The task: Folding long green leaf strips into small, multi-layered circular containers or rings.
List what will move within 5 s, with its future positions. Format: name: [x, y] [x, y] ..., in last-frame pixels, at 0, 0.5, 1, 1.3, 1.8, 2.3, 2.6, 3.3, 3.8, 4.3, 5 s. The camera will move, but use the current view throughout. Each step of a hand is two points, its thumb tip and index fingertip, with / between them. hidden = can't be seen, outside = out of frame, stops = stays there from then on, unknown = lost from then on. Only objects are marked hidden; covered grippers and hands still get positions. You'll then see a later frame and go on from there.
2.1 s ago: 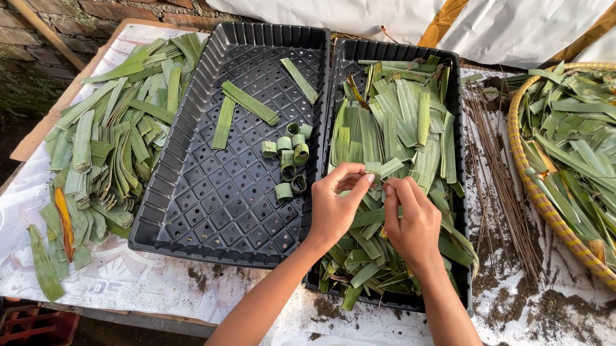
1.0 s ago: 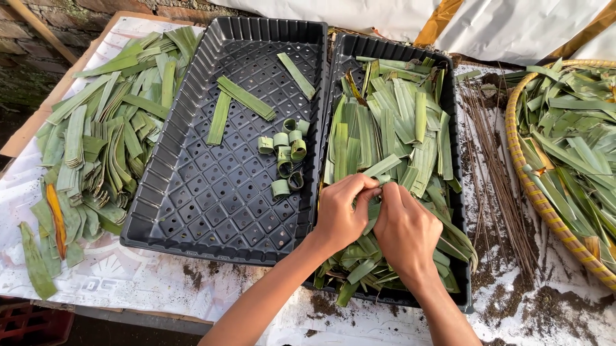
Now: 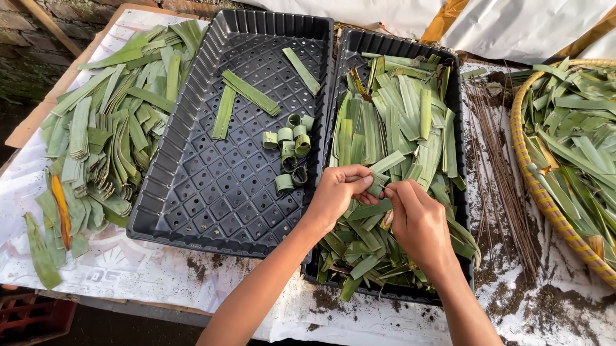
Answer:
rolled green leaf ring: [377, 185] [377, 183] [380, 180] [374, 177] [379, 177] [372, 175] [326, 146] [296, 159] [277, 168] stops
green leaf strip for a ring: hidden hidden hidden hidden hidden hidden hidden hidden [356, 120] [372, 139] [361, 124]
thin wooden pin stick: hidden hidden hidden [381, 189] [386, 188] [392, 187] [390, 174] [385, 149] hidden hidden hidden
left hand: [370, 179]/[379, 178] [369, 177]/[380, 178] [375, 184]/[382, 181] [370, 181]/[373, 179] [378, 180]/[379, 182] [370, 180]/[370, 185] [325, 151]/[312, 132] [312, 136]/[308, 133] [337, 154]/[332, 156] [341, 150]/[336, 154] [341, 156]/[341, 144]
right hand: [392, 189]/[388, 197] [390, 186]/[386, 191] [389, 184]/[386, 193] [382, 184]/[388, 192] [387, 188]/[399, 200] [401, 186]/[397, 196] [387, 190]/[385, 200] [380, 164]/[384, 165] [338, 153]/[349, 123] [369, 161]/[371, 133] [350, 153]/[362, 152]

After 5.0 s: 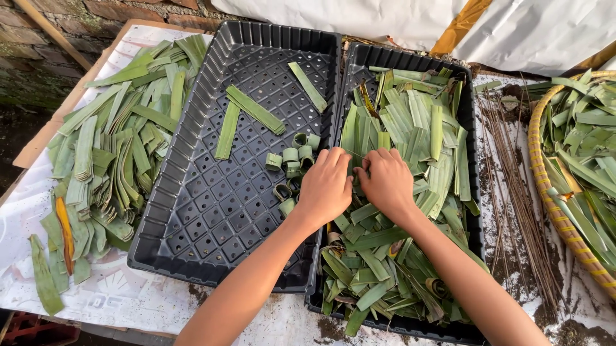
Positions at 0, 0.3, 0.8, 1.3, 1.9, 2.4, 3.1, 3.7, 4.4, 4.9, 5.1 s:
green leaf strip for a ring: [369, 142] [375, 146] [383, 148] [402, 165] [405, 181] [387, 189] [387, 182] [387, 186] [400, 182] stops
green leaf strip for a ring: hidden hidden hidden [389, 178] [373, 170] stops
thin wooden pin stick: hidden [400, 167] [416, 156] [449, 163] [467, 146] [444, 172] [413, 207] [416, 231] hidden hidden hidden
left hand: [348, 177]/[348, 165] [350, 178]/[353, 159] [355, 180]/[354, 165] [381, 167]/[377, 145] [390, 195]/[397, 191] [390, 185]/[390, 190] [381, 183]/[385, 191] [383, 182]/[392, 177] [384, 184]/[388, 177] [392, 190]/[402, 180] [392, 190]/[402, 180]
right hand: [358, 172]/[370, 171] [389, 169]/[388, 172] [412, 165]/[411, 172] [429, 176]/[431, 181] [431, 153]/[437, 160] [409, 179]/[393, 178] [396, 181]/[394, 169] [383, 205]/[387, 191] [404, 184]/[408, 199] stops

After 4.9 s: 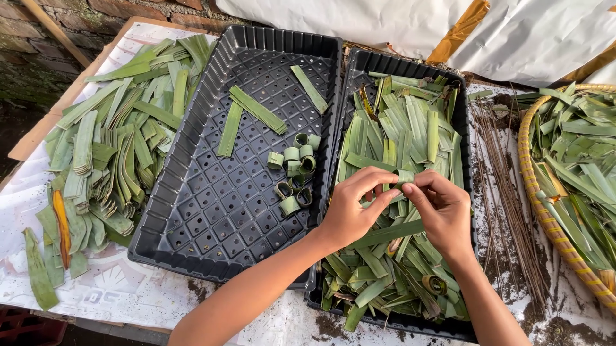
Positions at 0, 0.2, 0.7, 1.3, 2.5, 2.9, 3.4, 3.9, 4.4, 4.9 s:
green leaf strip for a ring: [404, 178] [404, 178] [386, 172] [388, 172] [391, 182] [387, 188] [385, 188] [389, 185] [386, 188] [382, 177]
thin wooden pin stick: hidden hidden [417, 187] [394, 185] hidden hidden hidden hidden [388, 197] [400, 194]
left hand: [394, 188]/[403, 179] [393, 188]/[403, 179] [382, 181]/[383, 176] [385, 182]/[386, 177] [384, 179]/[391, 179] [380, 182]/[388, 184] [377, 184]/[386, 186] [385, 189]/[389, 184] [382, 189]/[387, 188] [379, 179]/[379, 185]
right hand: [406, 184]/[407, 195] [405, 185]/[408, 195] [412, 186]/[422, 190] [398, 188]/[397, 197] [403, 188]/[401, 195] [400, 190]/[398, 198] [396, 195]/[393, 195] [397, 194]/[396, 195] [392, 193]/[402, 205] [397, 195]/[401, 200]

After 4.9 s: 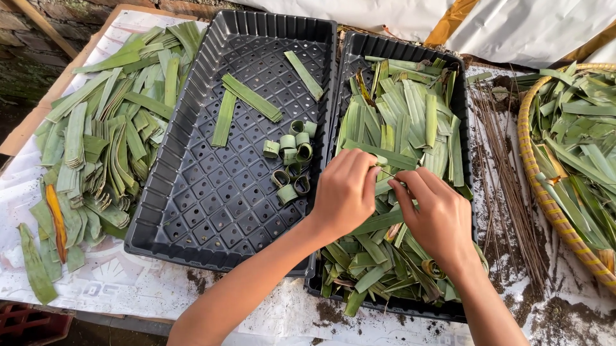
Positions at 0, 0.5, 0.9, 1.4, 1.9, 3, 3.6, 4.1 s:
green leaf strip for a ring: [379, 162] [397, 179] [377, 154] [346, 143] [286, 129] stops
green leaf strip for a ring: [381, 155] [381, 155] [381, 155] [381, 155] [360, 148] [366, 159] [389, 150] [384, 150]
thin wooden pin stick: [398, 179] [410, 176] [392, 167] [396, 161] [362, 136] [385, 153] [400, 168] [394, 162]
left hand: [376, 164]/[376, 170] [392, 182]/[393, 185] [375, 163]/[372, 162] [346, 150]/[347, 132] [279, 135]/[289, 128] [369, 152]/[375, 150] [382, 155]/[389, 147] [371, 146]/[389, 142]
right hand: [395, 180]/[399, 185] [423, 167]/[413, 177] [399, 172]/[398, 178] [400, 168]/[399, 171] [365, 157]/[371, 141] [386, 140]/[382, 140] [403, 154]/[395, 157] [395, 154]/[388, 148]

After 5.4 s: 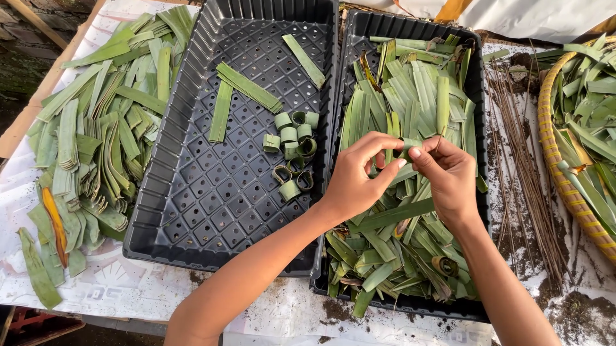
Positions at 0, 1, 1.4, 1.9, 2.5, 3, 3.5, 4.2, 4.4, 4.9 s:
green leaf strip for a ring: [409, 148] [393, 145] [390, 143] [391, 145] [398, 153] [393, 157] [392, 163] [388, 162] [389, 160] [392, 159]
thin wooden pin stick: hidden [418, 149] [397, 156] [394, 162] [398, 164] [402, 165] [401, 170] [396, 168] [397, 167] hidden
left hand: [400, 161]/[406, 147] [388, 152]/[394, 149] [384, 148]/[388, 146] [385, 151]/[389, 150] [390, 159]/[392, 159] [383, 152]/[392, 155] [383, 155]/[394, 161] [377, 155]/[390, 162] [379, 155]/[393, 161] [391, 166]/[396, 163]
right hand: [408, 147]/[412, 156] [419, 153]/[410, 146] [403, 155]/[398, 159] [405, 159]/[397, 164] [402, 162]/[401, 170] [410, 160]/[409, 163] [409, 166]/[407, 174] [403, 163]/[403, 169] stops

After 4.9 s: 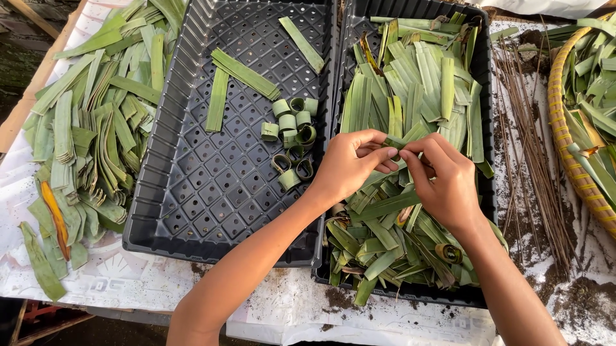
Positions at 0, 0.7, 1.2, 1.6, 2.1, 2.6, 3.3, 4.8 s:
green leaf strip for a ring: [394, 145] [401, 148] [399, 135] [387, 130] [379, 141] [296, 105] stops
green leaf strip: hidden hidden hidden hidden hidden hidden [404, 143] [375, 173]
thin wooden pin stick: hidden hidden hidden hidden [392, 140] hidden hidden [401, 157]
left hand: [393, 152]/[398, 149] [401, 151]/[407, 152] [394, 141]/[392, 148] [387, 136]/[382, 130] [373, 135]/[373, 120] [301, 126]/[310, 113] [341, 141]/[345, 136] [378, 161]/[379, 153]
right hand: [407, 148]/[406, 155] [411, 155]/[416, 174] [409, 151]/[422, 172] [417, 150]/[419, 155] [392, 147]/[392, 150] [370, 151]/[377, 140] [386, 132]/[389, 132] [402, 145]/[405, 155]

